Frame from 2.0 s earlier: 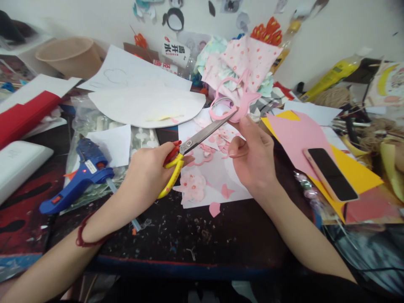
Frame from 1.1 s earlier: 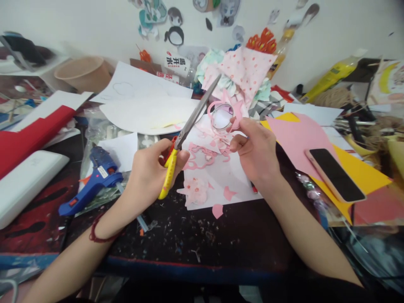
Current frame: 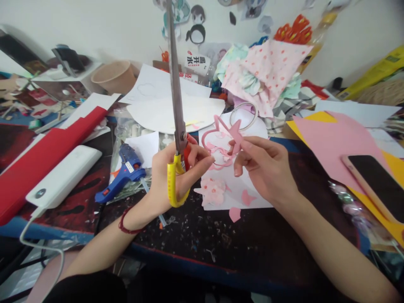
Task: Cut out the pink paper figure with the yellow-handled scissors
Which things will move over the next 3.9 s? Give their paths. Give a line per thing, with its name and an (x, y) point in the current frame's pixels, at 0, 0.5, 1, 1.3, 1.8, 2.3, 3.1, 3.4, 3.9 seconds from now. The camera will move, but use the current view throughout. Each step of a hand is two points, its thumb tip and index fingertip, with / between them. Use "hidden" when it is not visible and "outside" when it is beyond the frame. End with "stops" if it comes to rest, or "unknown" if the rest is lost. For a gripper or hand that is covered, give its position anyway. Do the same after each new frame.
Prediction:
yellow and red handled scissors: (181, 137) (184, 134) (180, 129) (158, 124) (175, 130) (168, 128) (164, 127) (161, 125) (160, 124)
pink paper figure cutout: (222, 137) (216, 143) (216, 157) (214, 157) (216, 158) (218, 157) (216, 161) (213, 157) (214, 159)
left hand: (210, 158)/(192, 170) (210, 158)/(196, 168) (210, 156)/(195, 166) (200, 146)/(179, 158) (209, 156)/(186, 164) (209, 157)/(184, 163) (209, 155)/(184, 162) (203, 148)/(184, 159) (203, 151)/(179, 156)
right hand: (241, 143)/(236, 143) (228, 153)/(231, 121) (224, 164)/(217, 161) (228, 150)/(224, 157) (239, 142)/(227, 151) (227, 147)/(224, 189) (233, 160)/(209, 150) (219, 161)/(220, 164) (225, 153)/(221, 160)

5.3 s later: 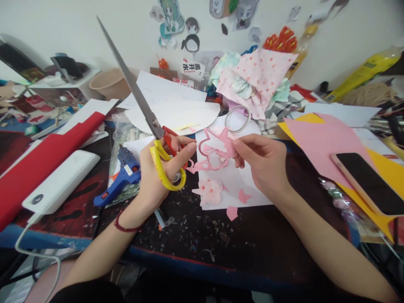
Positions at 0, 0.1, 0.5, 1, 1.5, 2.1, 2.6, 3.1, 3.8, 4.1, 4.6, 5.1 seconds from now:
yellow and red handled scissors: (156, 127) (160, 128) (153, 128) (146, 128) (145, 129) (149, 131) (149, 134) (147, 134) (150, 136) (152, 136) (149, 135) (153, 137)
pink paper figure cutout: (218, 146) (218, 147) (214, 144) (211, 142) (212, 140) (213, 141) (215, 141) (209, 139) (210, 141) stops
right hand: (234, 141)/(234, 149) (234, 142)/(234, 150) (232, 143)/(231, 151) (225, 153)/(226, 152) (225, 152)/(228, 150) (226, 151)/(228, 151) (226, 150)/(227, 150) (225, 151)/(227, 151) (224, 150)/(222, 151) stops

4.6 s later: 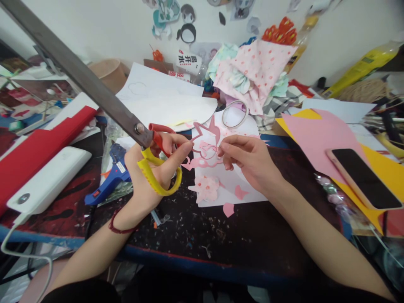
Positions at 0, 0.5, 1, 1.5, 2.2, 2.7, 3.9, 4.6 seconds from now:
yellow and red handled scissors: (140, 130) (144, 131) (144, 131) (141, 131) (139, 132) (140, 132) (199, 157) (199, 159)
pink paper figure cutout: (208, 136) (208, 137) (210, 136) (211, 136) (210, 136) (210, 136) (229, 122) (214, 134)
left hand: (194, 146)/(171, 158) (194, 147)/(172, 158) (194, 147)/(173, 157) (192, 147)/(171, 158) (191, 145)/(170, 157) (192, 146)/(171, 158) (193, 172)/(185, 157) (196, 172)/(186, 157)
right hand: (220, 145)/(220, 148) (220, 145)/(218, 148) (222, 146)/(222, 146) (222, 145)/(222, 147) (222, 147)/(222, 147) (222, 145)/(222, 146) (244, 138)/(246, 139) (232, 150)/(230, 147)

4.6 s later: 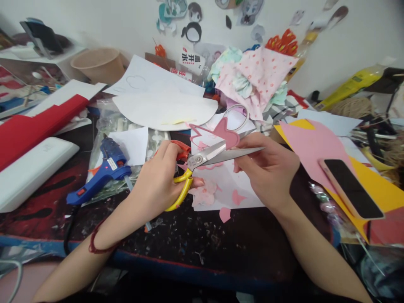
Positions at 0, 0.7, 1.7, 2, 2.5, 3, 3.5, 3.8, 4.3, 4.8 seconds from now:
left hand: (194, 174)/(185, 157) (201, 173)/(186, 157) (200, 176)/(187, 160) (200, 175)/(187, 161) (197, 177)/(187, 164) (196, 178)/(188, 166) (202, 178)/(189, 168) (199, 179)/(189, 169) (197, 178)/(189, 165) (202, 179)/(189, 168)

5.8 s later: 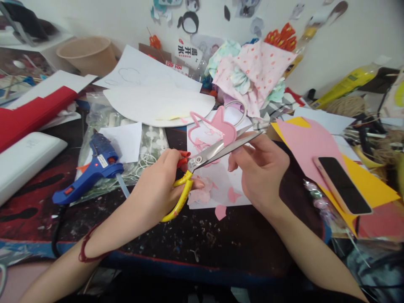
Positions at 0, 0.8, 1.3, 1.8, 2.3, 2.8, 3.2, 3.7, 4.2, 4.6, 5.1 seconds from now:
yellow and red handled scissors: (199, 160) (199, 160) (199, 161) (199, 161) (198, 160) (199, 160) (200, 160) (198, 159) (204, 168) stops
pink paper figure cutout: (215, 129) (218, 127) (220, 126) (220, 125) (216, 126) (219, 125) (219, 125) (218, 128) (223, 141) (223, 137) (226, 136)
left hand: (197, 176)/(185, 166) (198, 175)/(185, 167) (199, 177)/(185, 171) (201, 177)/(185, 171) (198, 176)/(183, 170) (199, 177)/(182, 172) (200, 177)/(180, 175) (195, 175)/(184, 167) (197, 180)/(186, 174) stops
right hand: (231, 147)/(233, 143) (231, 148)/(232, 144) (232, 148)/(234, 148) (233, 148)/(235, 146) (233, 147)/(235, 144) (232, 148)/(235, 144) (233, 149)/(236, 145) (251, 129)/(241, 128) (234, 140)/(232, 146) (234, 139)/(234, 145) (235, 140)/(236, 146)

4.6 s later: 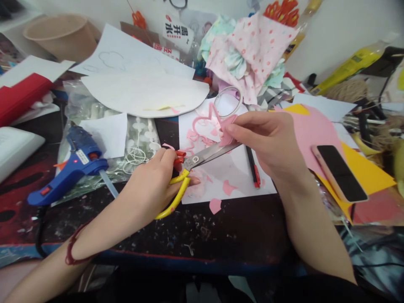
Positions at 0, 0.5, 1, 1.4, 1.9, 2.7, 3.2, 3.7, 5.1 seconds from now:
pink paper figure cutout: (214, 125) (217, 124) (220, 120) (224, 117) (227, 116) (229, 113) (231, 111) (234, 109) (237, 102)
left hand: (188, 174)/(177, 167) (188, 175)/(177, 168) (190, 173)/(177, 169) (189, 174)/(176, 170) (187, 175)/(173, 172) (189, 173)/(170, 175) (190, 173)/(169, 176) (190, 173)/(171, 174) (191, 169)/(165, 173)
right hand: (226, 127)/(226, 134) (227, 127)/(228, 134) (230, 126)/(232, 132) (232, 124)/(233, 127) (233, 123)/(233, 123) (236, 121)/(236, 121) (237, 119)/(236, 119) (238, 119)/(238, 120) (243, 116)/(244, 113)

